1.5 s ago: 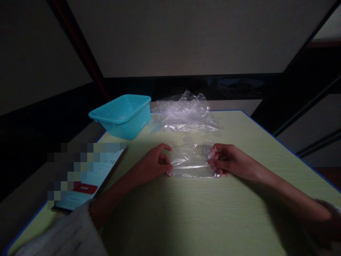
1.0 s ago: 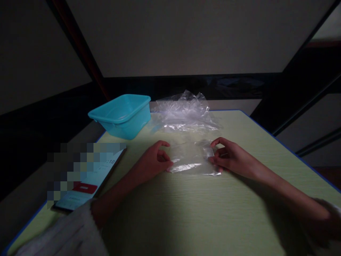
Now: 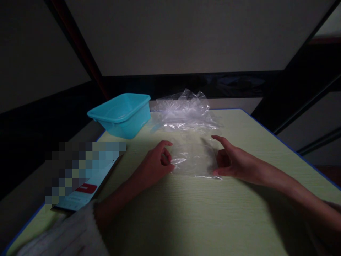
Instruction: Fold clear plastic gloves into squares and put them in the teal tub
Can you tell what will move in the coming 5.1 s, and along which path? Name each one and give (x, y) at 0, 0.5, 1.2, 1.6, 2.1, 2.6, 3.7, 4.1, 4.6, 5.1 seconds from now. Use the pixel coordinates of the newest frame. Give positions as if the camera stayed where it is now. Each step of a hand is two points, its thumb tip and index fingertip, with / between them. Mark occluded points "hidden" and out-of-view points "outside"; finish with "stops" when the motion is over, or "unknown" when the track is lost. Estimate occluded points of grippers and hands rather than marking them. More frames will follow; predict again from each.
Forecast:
clear plastic glove: (194, 158) (194, 158) (194, 158) (195, 158) (194, 147) (197, 151) (191, 163) (192, 163) (193, 155) (196, 156)
left hand: (173, 167)/(173, 148) (173, 166)/(173, 148) (171, 163)/(176, 137) (173, 155)/(169, 136) (175, 156)/(168, 135) (175, 160)/(170, 138) (173, 167)/(169, 145) (175, 161)/(170, 141) stops
right hand: (211, 171)/(208, 138) (213, 173)/(207, 139) (208, 150)/(208, 135) (208, 144)/(211, 129) (208, 137)/(215, 124) (218, 145)/(217, 142) (205, 149)/(211, 151) (207, 148)/(209, 151) (209, 141)/(212, 144) (215, 146)/(220, 140)

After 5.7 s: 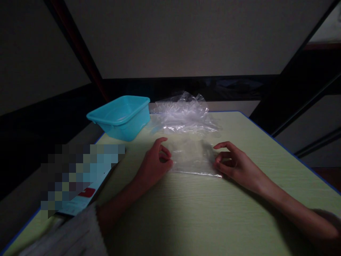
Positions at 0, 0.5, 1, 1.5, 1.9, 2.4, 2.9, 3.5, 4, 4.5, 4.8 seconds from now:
clear plastic glove: (194, 157) (193, 159) (193, 156) (194, 156) (195, 157) (195, 161) (196, 160) (195, 156) (203, 159) (209, 191) (201, 187)
left hand: (172, 162)/(169, 141) (170, 161)/(172, 144) (197, 200)/(193, 167) (196, 207)/(191, 171) (196, 207)/(192, 171) (187, 187)/(189, 168) (184, 182)/(187, 170) (180, 171)/(185, 171) (178, 158)/(181, 162) (179, 157)/(175, 166) (174, 161)/(173, 168)
right hand: (213, 163)/(215, 151) (217, 167)/(211, 155) (198, 204)/(191, 168) (203, 220)/(190, 173) (216, 234)/(196, 175) (216, 187)/(208, 183) (220, 180)/(211, 184) (217, 171)/(211, 174) (227, 155)/(226, 159) (228, 151)/(234, 158) (211, 161)/(217, 162)

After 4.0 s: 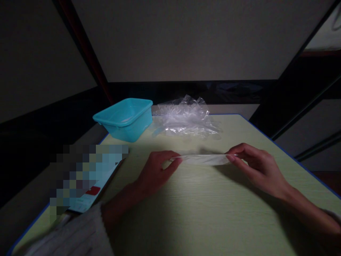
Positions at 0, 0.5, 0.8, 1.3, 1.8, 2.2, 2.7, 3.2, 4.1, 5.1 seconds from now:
clear plastic glove: (204, 159) (211, 190) (203, 186) (200, 186) (199, 185) (198, 207) (198, 209) (198, 212) (194, 178) (193, 179)
left hand: (181, 158)/(183, 162) (182, 157)/(178, 166) (176, 162)/(175, 168) (176, 161)/(174, 168) (172, 156)/(171, 151) (168, 151)/(167, 146) (168, 152)/(167, 145) (167, 151)/(166, 145) (201, 188)/(194, 159) (188, 181)/(185, 154)
right hand: (228, 156)/(227, 160) (228, 152)/(234, 159) (212, 162)/(218, 163) (213, 161)/(220, 166) (217, 158)/(213, 159) (219, 186)/(218, 183) (215, 202)/(191, 164) (220, 212)/(192, 163) (200, 195)/(191, 157) (217, 185)/(205, 172)

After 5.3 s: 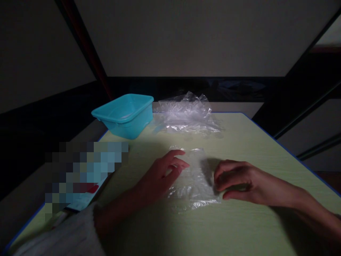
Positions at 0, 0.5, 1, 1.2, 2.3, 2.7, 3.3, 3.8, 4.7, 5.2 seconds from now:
clear plastic glove: (193, 179) (193, 179) (193, 179) (192, 179) (193, 178) (193, 178) (193, 179) (191, 177) (188, 160) (187, 159)
left hand: (182, 167)/(186, 156) (183, 171)/(189, 160) (182, 172)/(189, 176) (185, 174)/(191, 177) (185, 182)/(198, 183) (186, 181)/(197, 184) (184, 177)/(193, 179) (171, 165)/(175, 169) (164, 157)/(167, 149) (165, 157)/(165, 144)
right hand: (222, 199)/(219, 199) (220, 203)/(225, 213) (225, 199)/(226, 214) (226, 198)/(225, 211) (219, 185)/(214, 190) (227, 184)/(221, 188) (223, 189)/(211, 185) (222, 185)/(210, 185) (209, 162)/(211, 162) (204, 160)/(210, 153)

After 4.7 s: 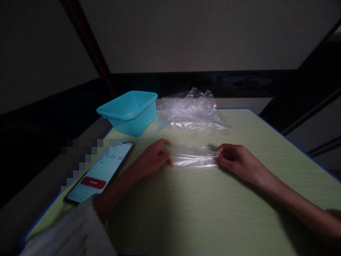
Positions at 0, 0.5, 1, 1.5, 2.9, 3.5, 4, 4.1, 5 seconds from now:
left hand: (169, 154)/(172, 146) (171, 154)/(170, 141) (173, 161)/(170, 140) (174, 161)/(171, 139) (174, 160)/(172, 141) (173, 152)/(172, 142) (185, 156)/(188, 147) (197, 163)/(198, 147) (211, 165)/(191, 143)
right hand: (216, 159)/(218, 159) (211, 157)/(217, 150) (214, 157)/(208, 148) (210, 144)/(212, 149) (209, 146)/(211, 149) (202, 158)/(195, 146) (198, 177)/(190, 150) (198, 174)/(191, 151) (201, 171)/(191, 150)

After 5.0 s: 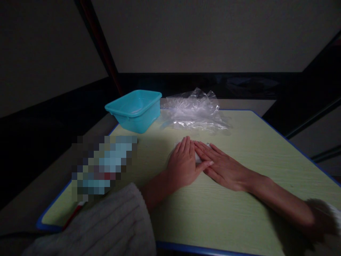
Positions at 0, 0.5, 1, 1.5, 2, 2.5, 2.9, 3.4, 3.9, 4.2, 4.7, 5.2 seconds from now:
clear plastic glove: (198, 155) (195, 152) (197, 153) (198, 156) (194, 164) (199, 168) stops
left hand: (210, 162)/(192, 141) (202, 160)/(187, 141) (201, 160)/(191, 139) (186, 155)/(190, 138) (200, 178)/(204, 157) (209, 192)/(214, 168) (199, 187)/(200, 156) (200, 182)/(199, 151) (192, 156)/(197, 148) (193, 165)/(197, 167) (195, 162)/(206, 155) (194, 161)/(198, 167)
right hand: (201, 168)/(192, 147) (204, 167)/(196, 148) (209, 161)/(199, 146) (216, 151)/(212, 154) (214, 172)/(212, 175) (215, 151)/(214, 152) (206, 155)/(210, 153) (208, 154)/(209, 144) (214, 154)/(212, 148) (220, 161)/(210, 164) (214, 168)/(196, 161) (213, 151)/(214, 150)

